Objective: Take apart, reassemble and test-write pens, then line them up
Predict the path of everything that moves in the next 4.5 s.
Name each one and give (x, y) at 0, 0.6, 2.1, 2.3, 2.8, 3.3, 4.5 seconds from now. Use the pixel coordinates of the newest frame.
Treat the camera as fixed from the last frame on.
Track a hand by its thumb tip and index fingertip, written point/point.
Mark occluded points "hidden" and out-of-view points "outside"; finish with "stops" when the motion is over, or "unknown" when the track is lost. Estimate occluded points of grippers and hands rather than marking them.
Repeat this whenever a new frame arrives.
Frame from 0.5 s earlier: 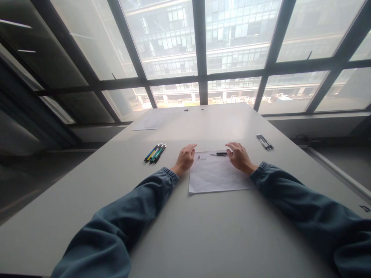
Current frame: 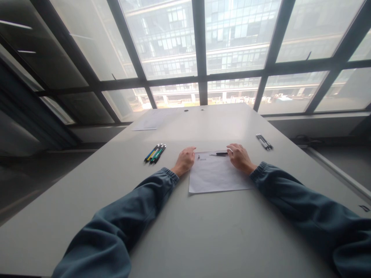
left hand: (194, 153)/(197, 148) (199, 154)/(201, 154) (202, 156)/(201, 157) (202, 156)/(201, 157) (203, 157)/(202, 158) (205, 158)/(204, 159) (200, 157)/(200, 156)
right hand: (228, 150)/(226, 148) (225, 153)/(226, 156) (225, 154)/(224, 158) (224, 154)/(224, 158) (222, 155)/(222, 158) (220, 158)/(218, 159) (223, 154)/(222, 157)

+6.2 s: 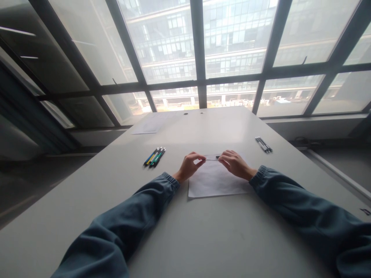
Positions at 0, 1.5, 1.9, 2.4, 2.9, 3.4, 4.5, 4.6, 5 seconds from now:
thin pen refill: (212, 160) (209, 157) (204, 154) (203, 153) (206, 155) hidden hidden hidden hidden
small pen tip cone: (205, 159) (203, 157) (200, 154) (198, 154) (201, 156) (205, 158) stops
left hand: (205, 161)/(206, 159) (204, 158)/(205, 160) (201, 155)/(201, 157) (199, 154)/(199, 156) (202, 156)/(202, 158) (205, 159)/(206, 160) (206, 160)/(207, 158) (206, 159)/(208, 157) (206, 158)/(206, 155)
right hand: (220, 160)/(219, 163) (226, 154)/(221, 151) (228, 156)/(228, 158) (227, 154)/(226, 155) (224, 156)/(223, 157) (221, 159)/(219, 160) stops

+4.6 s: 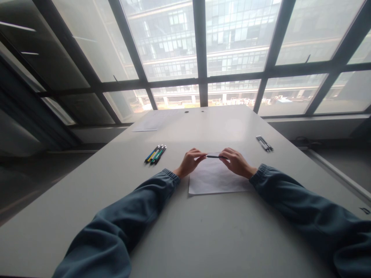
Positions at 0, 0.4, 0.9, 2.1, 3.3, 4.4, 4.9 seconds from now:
left hand: (206, 157)/(208, 155) (206, 156)/(207, 153) (207, 156)/(207, 155) (207, 158)/(207, 158) (207, 158)/(206, 159) (207, 157)/(204, 163) (207, 159)/(206, 159)

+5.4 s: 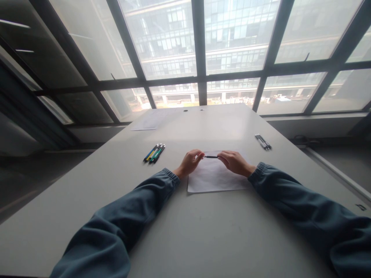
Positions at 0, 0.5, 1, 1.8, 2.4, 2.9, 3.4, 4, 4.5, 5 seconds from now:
black pen (barrel): (216, 157) (216, 157) (216, 157) (216, 157) (216, 158) (216, 158) (217, 149) (220, 152) (229, 156) (229, 157)
right hand: (219, 158)/(218, 160) (219, 159)/(217, 160) (219, 159)/(218, 160) (218, 159)/(217, 161) (218, 159)/(217, 160) (218, 159)/(218, 161) (224, 150)/(223, 141) (227, 143)/(223, 148) (238, 136)/(234, 149) (234, 139)/(232, 149)

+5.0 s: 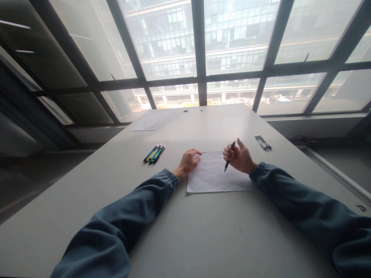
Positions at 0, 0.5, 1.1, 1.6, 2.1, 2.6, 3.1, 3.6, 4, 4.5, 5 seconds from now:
black pen (barrel): (230, 157) (236, 152) (230, 147) (228, 151) (225, 153) (224, 152) (224, 152) (229, 153) (223, 151) (219, 154) (219, 154)
left hand: (198, 157)/(202, 156) (202, 159)/(205, 156) (209, 169)/(209, 158) (211, 172)/(211, 158) (211, 171)/(211, 157) (211, 171)/(212, 157) (211, 171)/(211, 157) (203, 153)/(206, 148) (211, 164)/(215, 153) (213, 169)/(217, 165) (212, 171)/(218, 165)
right hand: (234, 139)/(233, 149) (236, 140)/(229, 147) (234, 138)/(229, 145) (217, 152)/(220, 154) (213, 156)/(218, 158) (214, 157)/(218, 158) (215, 157)/(218, 158) (222, 146)/(221, 149) (222, 156)/(218, 142) (221, 160)/(213, 151) (217, 159)/(212, 154)

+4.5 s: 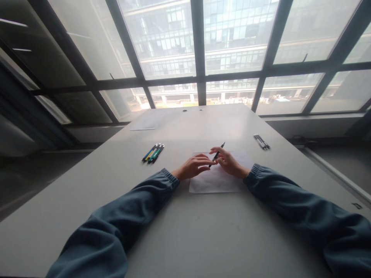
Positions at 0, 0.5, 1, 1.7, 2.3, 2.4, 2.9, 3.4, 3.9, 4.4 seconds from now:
black pen (barrel): (217, 154) (217, 155) (222, 146) (250, 143) (248, 145) (247, 144) (250, 147) (253, 146) (255, 144) (255, 143)
left hand: (211, 169)/(216, 165) (211, 171)/(216, 165) (208, 165)/(213, 156) (204, 164)/(210, 155) (205, 165)/(210, 157) (204, 165)/(210, 157) (204, 164)/(210, 156) (205, 165)/(211, 157) stops
right hand: (219, 160)/(211, 152) (215, 160)/(210, 155) (222, 149)/(223, 135) (247, 147)/(251, 146) (246, 147)/(251, 147) (247, 147)/(252, 148) (254, 154)/(257, 156) (256, 153)/(258, 154) (259, 151)/(260, 152) (260, 150)/(261, 151)

